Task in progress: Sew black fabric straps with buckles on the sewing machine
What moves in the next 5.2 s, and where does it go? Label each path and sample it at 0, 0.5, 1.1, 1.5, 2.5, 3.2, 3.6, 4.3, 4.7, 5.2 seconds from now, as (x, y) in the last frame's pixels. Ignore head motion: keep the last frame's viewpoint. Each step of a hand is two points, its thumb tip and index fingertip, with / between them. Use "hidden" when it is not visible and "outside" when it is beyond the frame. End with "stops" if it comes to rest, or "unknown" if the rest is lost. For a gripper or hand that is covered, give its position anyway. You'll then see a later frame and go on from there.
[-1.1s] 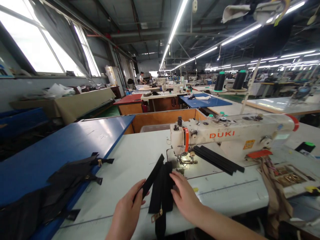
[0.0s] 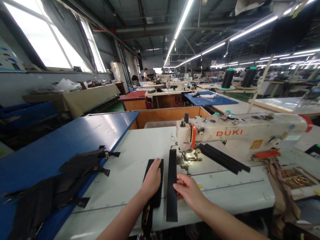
black zipper panel with gold pull: (153, 197) (154, 199) (152, 196) (151, 196) (176, 214) (175, 212) (174, 216) stops
black fabric strip: (172, 185) (162, 195) (159, 181) (157, 182) (184, 204) (184, 202) (182, 204) (184, 204) stops
left hand: (157, 169)/(160, 161) (153, 179)/(162, 164) (154, 172)/(161, 164) (153, 175)/(160, 165) (178, 185)/(185, 175) stops
right hand: (171, 186)/(169, 184) (162, 190)/(163, 188) (164, 204)/(162, 192) (163, 182)/(161, 178) (187, 201)/(183, 191) (186, 204)/(181, 193) (184, 205)/(180, 196) stops

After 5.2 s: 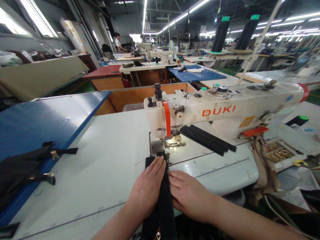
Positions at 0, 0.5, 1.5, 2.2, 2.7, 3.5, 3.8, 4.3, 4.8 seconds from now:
black zipper panel with gold pull: (152, 217) (153, 214) (155, 199) (157, 191) (155, 175) (154, 175) (155, 176) (154, 176) (154, 172)
black fabric strip: (166, 198) (167, 196) (167, 187) (169, 180) (165, 171) stops
left hand: (158, 178)/(165, 164) (155, 180)/(166, 163) (156, 165)/(166, 157) (156, 161)/(166, 151) (164, 208)/(173, 196) (161, 215)/(174, 203) (161, 215)/(174, 201) (161, 215)/(174, 202) (162, 199)/(175, 186)
right hand: (167, 199)/(160, 190) (169, 186)/(168, 183) (167, 166)/(168, 167) (167, 161)/(167, 161) (174, 172)/(169, 167) (180, 185)/(174, 181) (180, 186)/(173, 183) stops

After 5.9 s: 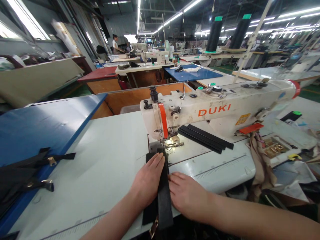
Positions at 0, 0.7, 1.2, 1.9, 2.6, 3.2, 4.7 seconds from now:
black zipper panel with gold pull: (152, 206) (153, 201) (154, 203) (152, 210) (156, 196) (156, 192) (155, 177)
black fabric strip: (164, 188) (161, 190) (161, 192) (165, 196) (167, 184) (168, 181) (167, 172)
left hand: (156, 172)/(165, 158) (154, 179)/(162, 164) (155, 178)/(163, 164) (154, 170)/(165, 162) (163, 159)/(166, 154) (164, 156)/(165, 151) (165, 218)/(176, 206)
right hand: (167, 198)/(168, 196) (162, 210)/(164, 205) (163, 211)/(165, 206) (170, 178)/(167, 175) (168, 167)/(167, 167) (167, 166)/(167, 166) (184, 195)/(176, 191)

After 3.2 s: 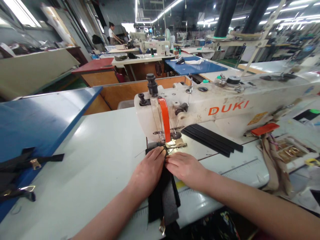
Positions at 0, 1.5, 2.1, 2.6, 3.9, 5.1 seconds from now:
black zipper panel with gold pull: (155, 199) (154, 182) (155, 182) (154, 182) (159, 160) (135, 174)
black fabric strip: (169, 186) (168, 177) (168, 177) (169, 177) (164, 152) (139, 162)
left hand: (164, 159)/(166, 152) (166, 231)/(178, 215) (168, 231)/(179, 212) (167, 232)/(177, 212) (160, 158)/(162, 151) (138, 189)/(154, 175)
right hand: (168, 169)/(168, 168) (187, 204)/(178, 199) (188, 216)/(180, 210) (185, 216)/(181, 212) (169, 158)/(170, 159) (176, 161)/(176, 164)

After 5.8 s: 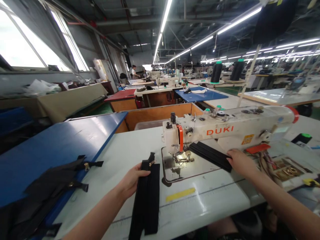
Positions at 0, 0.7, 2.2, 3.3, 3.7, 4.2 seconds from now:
black zipper panel with gold pull: (143, 199) (134, 208) (139, 207) (127, 209) (127, 209) (130, 213)
black fabric strip: (153, 198) (154, 199) (157, 196) (155, 191) (155, 191) (155, 200)
black fabric strip: (210, 157) (213, 157) hidden (147, 202) (152, 193) (137, 214)
left hand: (154, 175)/(153, 165) (154, 166)/(151, 163) (150, 169)/(154, 165) (134, 155)/(136, 149) (121, 190)/(124, 173) (134, 194)/(141, 185)

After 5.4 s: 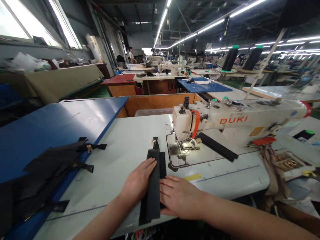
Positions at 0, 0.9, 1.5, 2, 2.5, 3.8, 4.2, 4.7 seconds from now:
black zipper panel with gold pull: (146, 197) (177, 194) (181, 187) (183, 184) (182, 182) (179, 186) (184, 179) (186, 172)
black fabric strip: (162, 175) (182, 196) hidden hidden hidden hidden hidden hidden
black fabric strip: (154, 185) (174, 194) (175, 194) (177, 193) (176, 191) (178, 195) (183, 189) (185, 185)
left hand: (149, 174)/(157, 164) (167, 175)/(175, 164) (169, 172)/(176, 162) (169, 172)/(176, 161) (168, 173)/(176, 162) (168, 168)/(178, 162) (176, 164)/(180, 159) (179, 159)/(181, 155)
right hand: (158, 215)/(156, 197) (181, 187)/(176, 178) (181, 192)/(175, 181) (180, 194)/(175, 184) (180, 195)/(175, 184) (178, 173)/(177, 172) (181, 169)/(180, 168) (182, 166)/(181, 165)

